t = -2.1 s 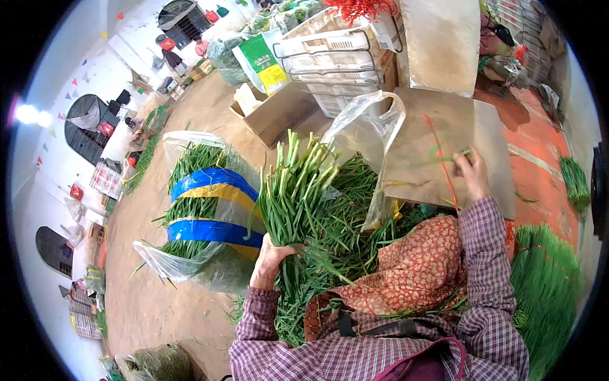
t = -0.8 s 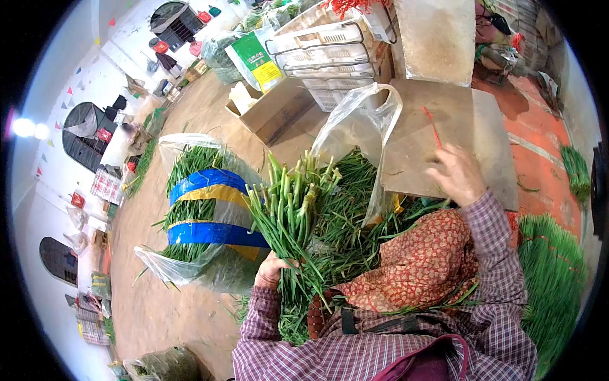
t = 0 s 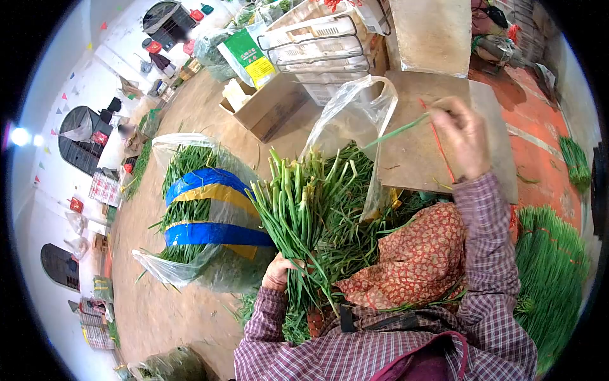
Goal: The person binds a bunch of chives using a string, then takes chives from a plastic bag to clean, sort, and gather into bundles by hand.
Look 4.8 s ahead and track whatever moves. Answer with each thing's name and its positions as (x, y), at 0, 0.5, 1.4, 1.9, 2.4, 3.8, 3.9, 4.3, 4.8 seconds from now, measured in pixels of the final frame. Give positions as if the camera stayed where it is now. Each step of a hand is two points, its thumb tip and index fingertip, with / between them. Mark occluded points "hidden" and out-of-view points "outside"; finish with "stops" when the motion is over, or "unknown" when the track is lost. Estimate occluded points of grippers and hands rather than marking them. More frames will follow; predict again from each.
bunch of green chives: (295, 215) (300, 215) (299, 214) (298, 212) (301, 213) (321, 210) (322, 210) (326, 206) (332, 205)
left hand: (298, 264)/(305, 256) (302, 264)/(308, 256) (306, 259)/(311, 246) (303, 259)/(309, 239) (308, 263)/(311, 239) (322, 255)/(325, 238) (323, 254)/(325, 236) (321, 250)/(317, 224) (317, 239)/(307, 213)
right hand: (432, 113)/(431, 112) (351, 182)/(356, 173) (337, 205)/(341, 203) (355, 207)/(357, 187) (381, 151)/(384, 147) (336, 197)/(348, 184) (333, 191)/(344, 181) (385, 186)/(387, 187) (411, 251)/(410, 242)

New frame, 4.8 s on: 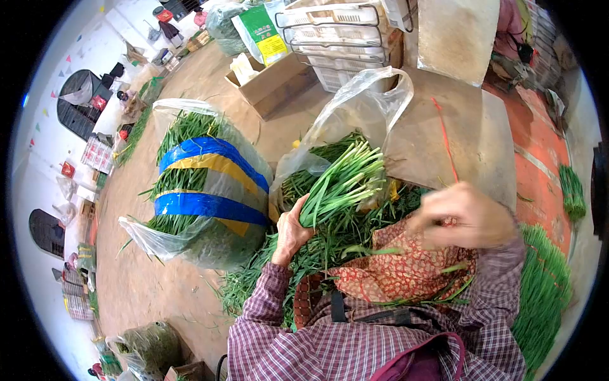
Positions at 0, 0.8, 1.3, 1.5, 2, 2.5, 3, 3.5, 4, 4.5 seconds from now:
bunch of green chives: (335, 189) (340, 189) (307, 189) (309, 189) (312, 195) (361, 183) (413, 236) (403, 235) (398, 236) (423, 250)
left hand: (316, 223)/(309, 194) (325, 229)/(325, 202) (309, 233)/(311, 214) (309, 237)/(314, 226) (311, 248)/(321, 232) (359, 238)/(365, 231) (390, 290)/(392, 228) (412, 215)/(393, 169) (385, 192)/(377, 171) (325, 187)/(329, 168)
right hand: (427, 242)/(425, 233) (433, 114)/(418, 113) (407, 193)/(398, 189) (398, 169)/(395, 157) (364, 163)/(369, 152) (419, 138)/(402, 127) (449, 155)/(419, 142) (392, 179)/(392, 154) (396, 166)/(395, 150) (470, 143)/(459, 137)

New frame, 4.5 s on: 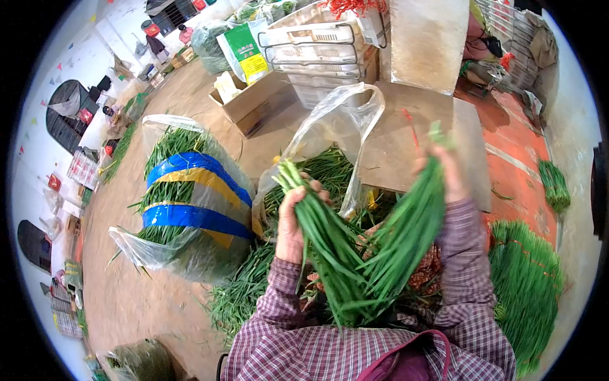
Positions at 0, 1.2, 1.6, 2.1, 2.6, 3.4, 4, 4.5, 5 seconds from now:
bunch of green chives: (395, 243) (366, 243) (370, 240) (434, 246) (368, 257) (388, 254) (377, 259) (393, 255) (381, 240)
left hand: (302, 191)/(305, 175) (359, 207)/(349, 186) (348, 205)/(347, 194) (295, 185)/(305, 182) (329, 190)/(340, 183) (349, 226)/(347, 207) (351, 233)/(345, 200) (319, 212)/(320, 194) (327, 218)/(336, 203)
right hand: (432, 144)/(423, 140) (339, 190)/(341, 175) (355, 177)/(354, 172) (460, 150)/(452, 140) (339, 205)/(346, 198) (357, 200)/(362, 194) (340, 215)/(350, 207) (356, 219)/(353, 213) (342, 180)/(348, 182)

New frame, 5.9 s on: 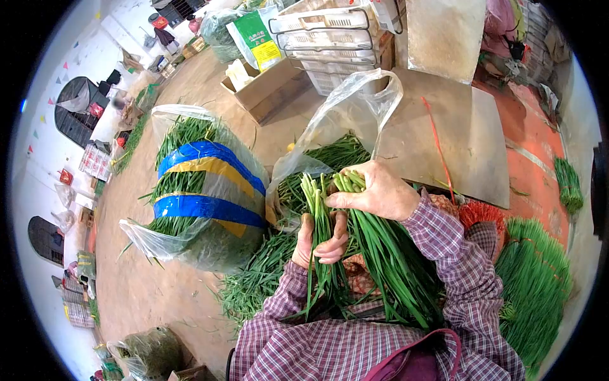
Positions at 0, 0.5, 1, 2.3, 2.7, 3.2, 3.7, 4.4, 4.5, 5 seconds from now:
bunch of green chives: (385, 250) (385, 235) (383, 246) (391, 238) (397, 232) (380, 240) (402, 154) (373, 157) (351, 179) (349, 219)
left hand: (301, 211)/(337, 234) (341, 210)/(353, 213) (367, 220)/(378, 218) (358, 220)/(361, 216) (337, 211)/(345, 209) (356, 189)/(351, 189) (331, 186)/(333, 172) (296, 124)/(274, 48) (358, 119)/(331, 50) (314, 138)/(340, 120)
right hand: (334, 202)/(341, 192) (349, 181)/(345, 164) (348, 196)/(345, 185) (380, 180)/(379, 172) (398, 168)/(398, 160) (353, 179)/(354, 171) (436, 46)/(425, 40) (351, 72)/(357, 69) (315, 93)/(326, 87) (281, 133)/(293, 82)

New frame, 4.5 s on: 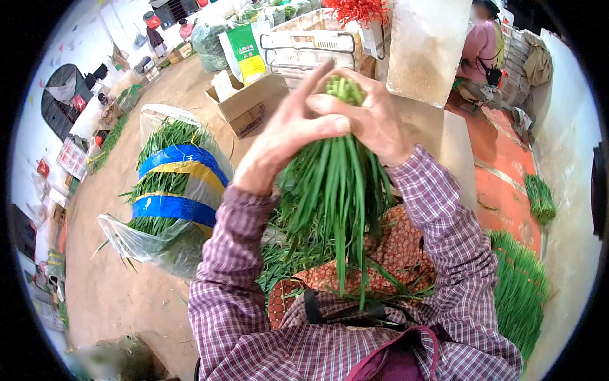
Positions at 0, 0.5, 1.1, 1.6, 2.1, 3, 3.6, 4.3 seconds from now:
bunch of green chives: (338, 176) (331, 215) (258, 187) (338, 194) (359, 221) (359, 241) stops
left hand: (350, 125)/(328, 71) (306, 143)/(327, 131) (173, 150)/(178, 128) (415, 222)/(414, 215) (428, 268)/(430, 259) (419, 287)/(436, 276) (419, 295)/(434, 280) (418, 293)/(428, 278)
right hand: (317, 103)/(322, 101) (280, 135)/(290, 94) (380, 221)/(372, 216) (350, 220)/(354, 186) (392, 228)/(386, 207) (386, 249)/(383, 243) (383, 230)/(378, 225) (388, 232)/(390, 226)

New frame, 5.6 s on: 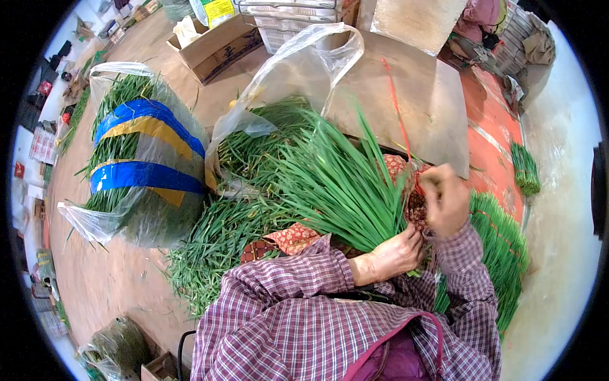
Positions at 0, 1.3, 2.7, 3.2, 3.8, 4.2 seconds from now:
left hand: (407, 260)/(412, 247) (406, 258)/(416, 244) (400, 260)/(402, 248) (403, 257)/(403, 247) (401, 260)/(399, 250) (402, 263)/(401, 254)
right hand: (427, 181)/(429, 173) (356, 171)/(364, 168) (359, 168)/(376, 158) (363, 165)/(373, 149) (368, 160)/(374, 150) (380, 109)/(382, 105)

